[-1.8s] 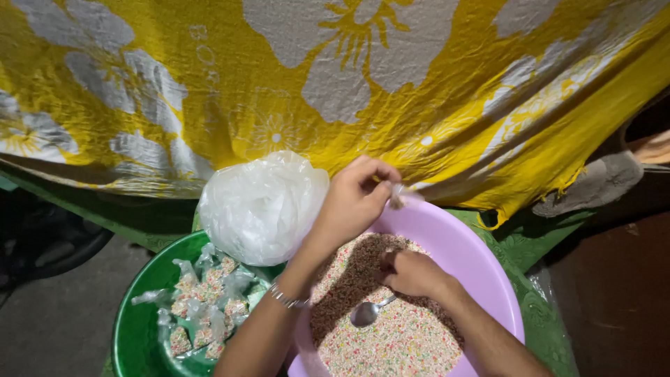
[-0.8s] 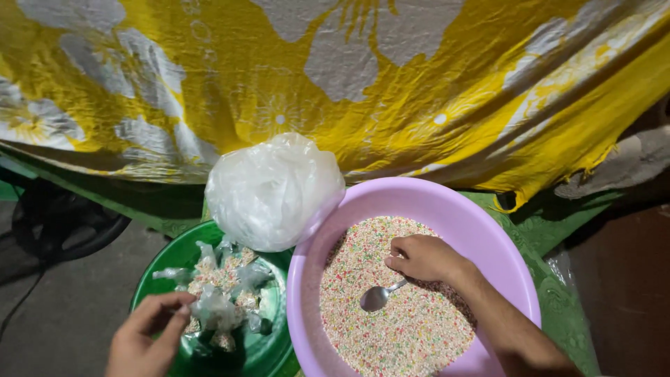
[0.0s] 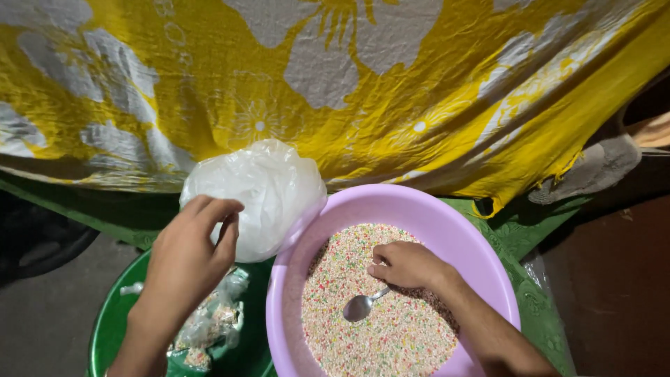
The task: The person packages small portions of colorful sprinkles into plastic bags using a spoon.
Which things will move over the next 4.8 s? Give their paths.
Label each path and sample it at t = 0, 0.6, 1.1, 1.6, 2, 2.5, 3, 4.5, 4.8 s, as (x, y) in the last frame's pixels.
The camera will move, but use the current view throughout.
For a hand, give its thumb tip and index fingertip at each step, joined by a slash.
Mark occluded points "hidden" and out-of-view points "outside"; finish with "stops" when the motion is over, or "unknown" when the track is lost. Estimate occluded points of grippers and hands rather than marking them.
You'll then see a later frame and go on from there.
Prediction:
small clear plastic bag for sprinkles: hidden hidden (196, 193) (439, 198) (403, 229) (410, 203) (396, 215) (347, 244) (347, 244)
spare empty clear plastic bag: hidden hidden hidden hidden hidden hidden hidden (237, 204) (264, 199)
left hand: (235, 225)/(241, 212) (265, 225)/(264, 226) (234, 165)/(232, 169) (439, 186)/(432, 185) (392, 157)/(392, 164) (409, 190)/(401, 180) (394, 202)/(389, 200) (242, 214)/(240, 199) (272, 204)/(271, 197)
right hand: (369, 270)/(383, 268) (368, 268)/(377, 267) (366, 256)/(371, 259) (451, 176)/(425, 173) (399, 203)/(392, 214) (410, 202)/(408, 203) (389, 242)/(393, 238) (360, 255)/(359, 249) (360, 254)/(358, 246)

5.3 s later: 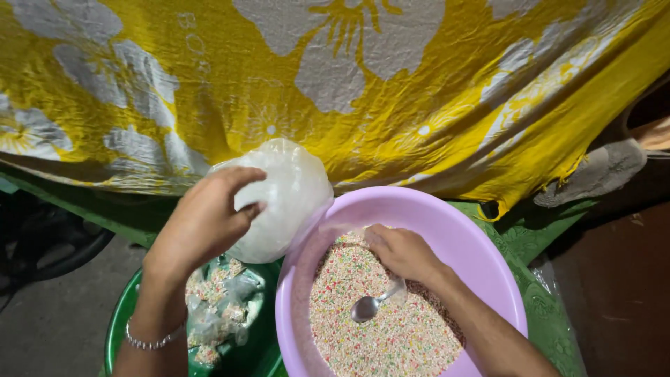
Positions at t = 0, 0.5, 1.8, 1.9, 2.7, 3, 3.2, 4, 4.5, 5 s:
metal spoon: (375, 303) (375, 303) (375, 303) (369, 302) (389, 248) (400, 239) (406, 237) (393, 241) (431, 228) (432, 228)
small clear plastic bag for sprinkles: (356, 237) (423, 203) (396, 209) (401, 208) (396, 198) (394, 199) (388, 208) (358, 232) (384, 234) (384, 234)
left hand: (258, 209)/(267, 176) (455, 175)/(426, 136) (410, 177)/(414, 173) (412, 186)/(414, 180) (405, 184)/(406, 180) (404, 169)/(406, 167) (397, 164)/(399, 163) (400, 196)/(401, 199) (376, 228)/(386, 232) (383, 231)/(379, 233)
right hand: (370, 242)/(365, 236) (404, 210)/(398, 216) (381, 273)/(383, 270) (394, 298)/(394, 287) (416, 250)/(407, 247) (414, 235)/(424, 233) (415, 234)/(427, 230) (407, 241)/(423, 241) (447, 225)/(472, 236) (450, 225)/(474, 238)

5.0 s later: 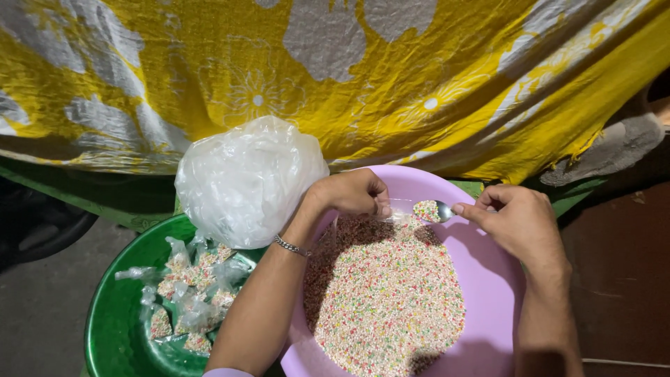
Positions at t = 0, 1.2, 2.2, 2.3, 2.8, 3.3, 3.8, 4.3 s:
metal spoon: (442, 212) (429, 218) (449, 207) (449, 205) (465, 196) (483, 186) (384, 279) (372, 300)
small clear plastic bag for sprinkles: (385, 216) (384, 228) (379, 223) (381, 223) (393, 218) (394, 218) (391, 204) (388, 202)
left hand: (384, 213)/(380, 215) (391, 232)/(387, 231) (412, 223)/(413, 227) (412, 222)/(415, 225) (420, 218)/(431, 216) (416, 216)/(431, 213) (411, 200)/(421, 194) (410, 197)/(420, 190)
right hand: (457, 207)/(482, 221) (440, 216)/(464, 219) (463, 206)/(495, 193) (464, 201)/(495, 188) (482, 190)/(521, 184) (510, 183)/(557, 178) (387, 272)/(401, 253) (372, 290)/(395, 277)

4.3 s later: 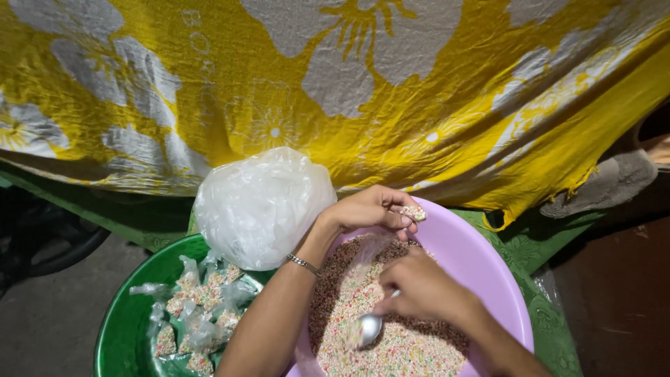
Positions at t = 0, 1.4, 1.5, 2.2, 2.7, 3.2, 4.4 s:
metal spoon: (373, 325) (456, 229) (456, 222) (387, 302) stops
small clear plastic bag for sprinkles: (389, 228) (401, 251) (401, 250) (403, 216) (411, 215) (411, 217) (418, 228)
left hand: (410, 225)/(419, 218) (417, 252)/(426, 252) (417, 252)/(426, 252) (414, 215)/(420, 209) (422, 220)/(429, 210) (425, 224)/(431, 216) (432, 230)/(435, 221)
right hand: (373, 315)/(395, 302) (474, 229)/(501, 246) (476, 225)/(505, 241) (411, 235)/(414, 232) (432, 213)/(429, 209) (429, 217)/(429, 211) (439, 212)/(440, 205)

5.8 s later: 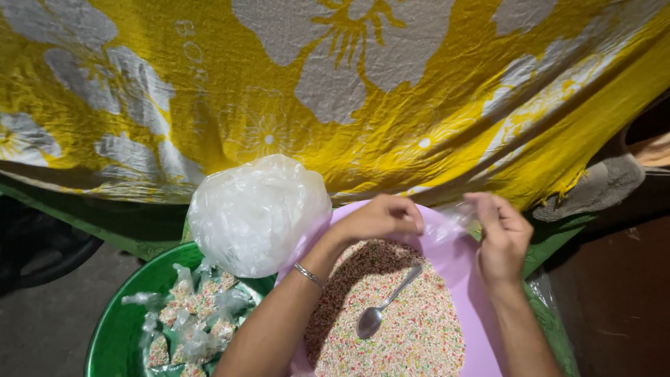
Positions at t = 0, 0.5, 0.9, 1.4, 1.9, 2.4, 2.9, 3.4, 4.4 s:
small clear plastic bag for sprinkles: (445, 222) (431, 197) (430, 191) (412, 196) (413, 213) (415, 248) (418, 244) (416, 234) (402, 241)
left hand: (417, 229)/(423, 225) (400, 196)/(401, 184) (391, 189)/(395, 178) (406, 204)/(412, 200) (406, 212)/(410, 211) (404, 239)/(408, 228) (428, 238)/(436, 204) (424, 238)/(429, 229) (408, 210)/(405, 210)
right hand: (487, 195)/(470, 195) (481, 192)/(468, 188) (488, 199)/(482, 190) (408, 231)/(424, 188) (418, 221)/(413, 220) (418, 270)/(414, 275) (436, 227)/(427, 222) (428, 225)/(423, 240) (400, 226)/(393, 232)

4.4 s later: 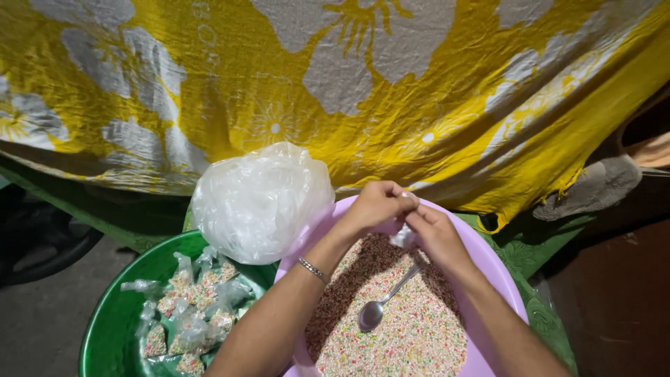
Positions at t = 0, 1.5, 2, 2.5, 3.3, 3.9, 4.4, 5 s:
small clear plastic bag for sprinkles: (404, 232) (436, 216) (429, 212) (423, 210) (391, 193) (186, 330) hidden hidden
left hand: (412, 201)/(408, 201) (428, 200)/(439, 191) (420, 199)/(430, 189) (410, 188)/(425, 187) (394, 181)/(401, 159) (161, 328)/(175, 297) (355, 223)/(374, 203) (289, 229)/(292, 212)
right hand: (403, 217)/(396, 223) (438, 203)/(438, 203) (430, 208)/(423, 204) (426, 207)/(415, 200) (360, 264)/(372, 263) (360, 260)/(375, 263) (369, 256)/(382, 264) (368, 259)/(376, 259)

